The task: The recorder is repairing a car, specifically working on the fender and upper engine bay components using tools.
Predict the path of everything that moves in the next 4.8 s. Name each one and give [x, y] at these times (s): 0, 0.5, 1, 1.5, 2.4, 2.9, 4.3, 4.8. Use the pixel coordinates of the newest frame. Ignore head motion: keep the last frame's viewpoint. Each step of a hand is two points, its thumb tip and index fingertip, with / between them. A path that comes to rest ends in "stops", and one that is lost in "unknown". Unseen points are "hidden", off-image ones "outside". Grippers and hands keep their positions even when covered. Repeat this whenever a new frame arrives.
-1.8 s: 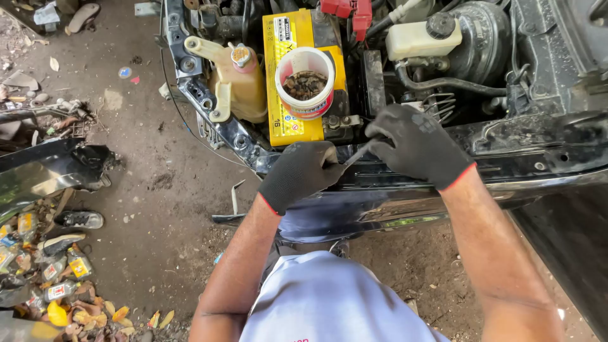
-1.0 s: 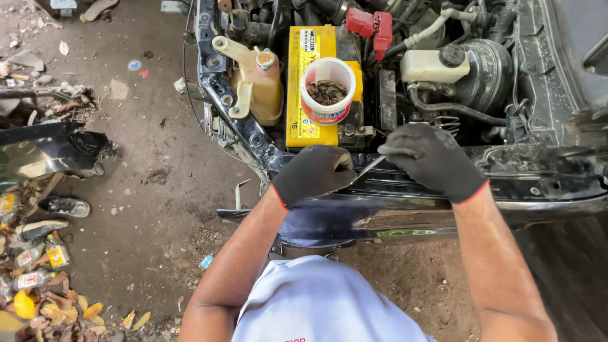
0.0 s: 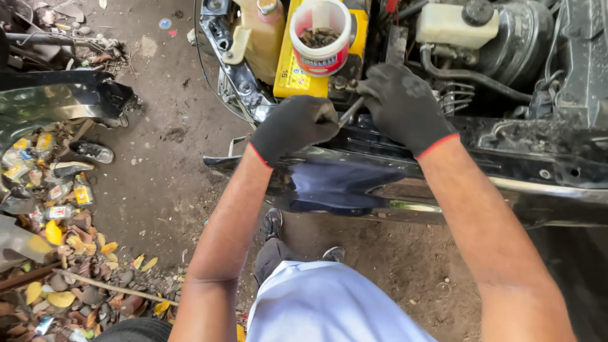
small silver wrench: [351, 111] [346, 104] [356, 116] [360, 129] [355, 109] [357, 141] [354, 133] [349, 125]
right hand: [364, 99]/[363, 91] [358, 90]/[355, 70] [369, 113]/[379, 100] [380, 136]/[372, 126] [363, 107]/[368, 89] [372, 151]/[373, 145] [371, 142]/[364, 132] [362, 120]/[369, 111]

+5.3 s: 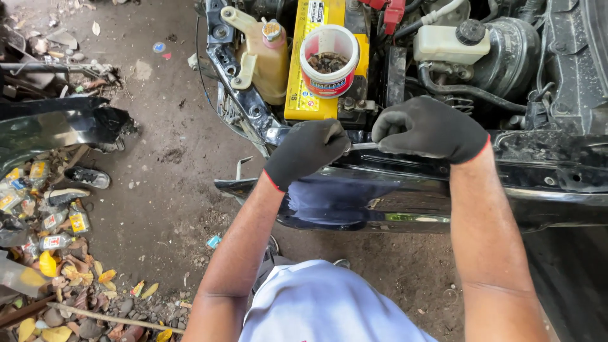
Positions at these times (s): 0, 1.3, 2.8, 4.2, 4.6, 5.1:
small silver wrench: [365, 146] [392, 119] [374, 138] [365, 151] [366, 155] [361, 164]
left hand: [348, 143]/[339, 143] [363, 140]/[353, 134] [362, 148]/[349, 144] [355, 156]/[346, 153] [359, 161]/[341, 154] [346, 159]/[338, 155]
right hand: [383, 150]/[379, 142] [410, 106]/[411, 101] [381, 138]/[383, 128] [374, 152]/[374, 141] [371, 162]/[377, 151] [376, 162]/[377, 160]

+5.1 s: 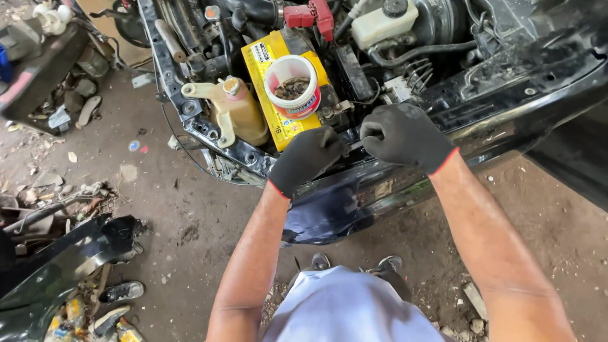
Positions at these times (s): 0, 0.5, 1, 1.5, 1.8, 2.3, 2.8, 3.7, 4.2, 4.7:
small silver wrench: [355, 145] [347, 140] [347, 142] [343, 139] [335, 145] [344, 131] [356, 114] [546, 143] outside [490, 107]
left hand: [341, 147]/[333, 147] [346, 144]/[327, 148] [340, 145]/[324, 147] [335, 146]/[321, 146] [328, 150]/[316, 148] [304, 170]/[301, 165] [309, 145]/[305, 140] [510, 136]/[480, 93] [508, 138]/[476, 103] [511, 138]/[468, 107]
right hand: [367, 138]/[367, 137] [352, 133]/[352, 129] [354, 140]/[355, 137] [351, 132]/[352, 129] [346, 140]/[343, 135] [352, 142]/[354, 138] [370, 123]/[373, 117] [513, 142]/[553, 108] [605, 110]/[592, 81] [499, 104]/[492, 97]

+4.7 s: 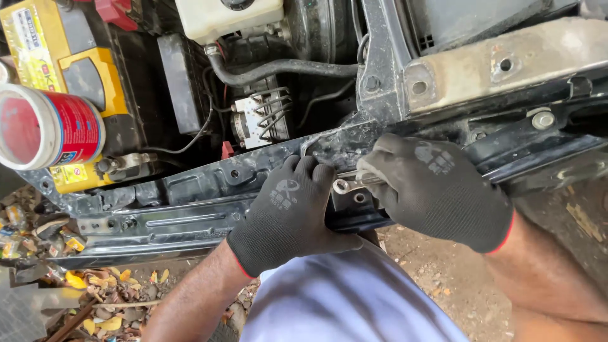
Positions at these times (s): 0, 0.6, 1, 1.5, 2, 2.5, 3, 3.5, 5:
small silver wrench: [359, 182] [362, 171] [426, 193] [470, 276] [408, 259] [428, 299] [529, 252] [520, 240] [431, 235]
left hand: [358, 250]/[329, 175] [361, 248]/[326, 179] [379, 269]/[347, 201] [390, 269]/[360, 207] [402, 267]/[356, 197] [413, 261]/[367, 203] [440, 232]/[363, 223] [462, 238]/[382, 239] [186, 271]/[119, 309]
right hand: [370, 182]/[371, 163] [363, 180]/[366, 170] [425, 185]/[418, 169] [445, 265]/[442, 258] [399, 245]/[402, 241] [425, 279]/[427, 260] [533, 203]/[541, 195] [529, 189]/[532, 183] [453, 232]/[451, 223]

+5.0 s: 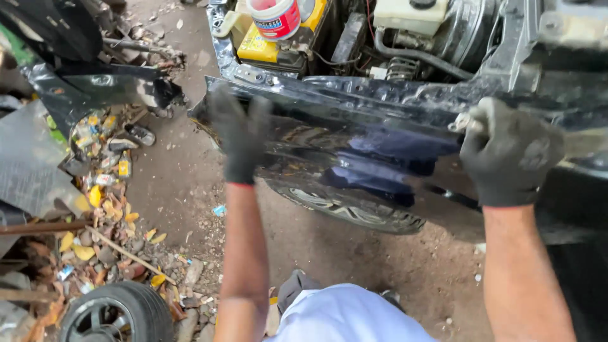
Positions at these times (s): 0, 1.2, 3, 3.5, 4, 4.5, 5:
small silver wrench: [465, 123] hidden hidden [384, 56] [361, 52] outside outside
red and white plastic tub of bolts: [274, 14] [274, 14] [274, 14] [274, 14] [274, 14] outside [284, 22]
left hand: [268, 105]/[225, 85] [208, 79]/[217, 88] [228, 48]/[226, 57] [224, 42]/[222, 33] [207, 82]/[223, 59] [246, 6]/outside [248, 20]/outside
right hand: [483, 119]/[485, 109] [467, 80]/[474, 84] unknown

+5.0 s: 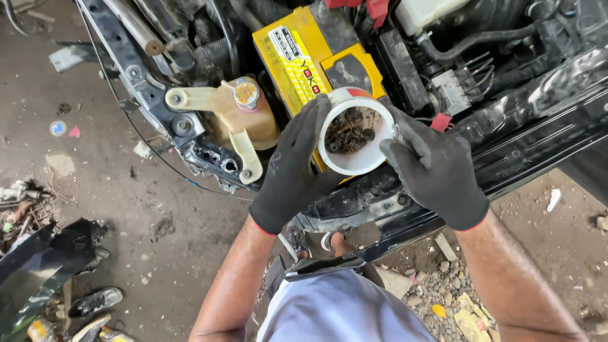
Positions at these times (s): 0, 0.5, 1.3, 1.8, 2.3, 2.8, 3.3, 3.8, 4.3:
small silver wrench: [401, 139] [380, 126] [304, 108] hidden hidden hidden hidden hidden hidden
red and white plastic tub of bolts: [355, 133] [343, 131] [334, 111] [330, 113] [337, 115] [339, 124] [331, 124] [330, 133] [333, 127]
left hand: [345, 171]/[321, 104] [351, 170]/[316, 105] [282, 113]/[295, 92] [297, 102]/[298, 82] [308, 112]/[313, 89] [300, 134]/[297, 101] [296, 138]/[292, 103] [296, 134]/[300, 105] [299, 140]/[297, 102]
right hand: [387, 139]/[390, 105] [374, 127]/[384, 105] [305, 144]/[302, 125] [324, 110]/[335, 108] [324, 107]/[339, 103] [339, 110]/[343, 99] [324, 119]/[331, 117] [317, 126]/[328, 120] [312, 115]/[323, 108]

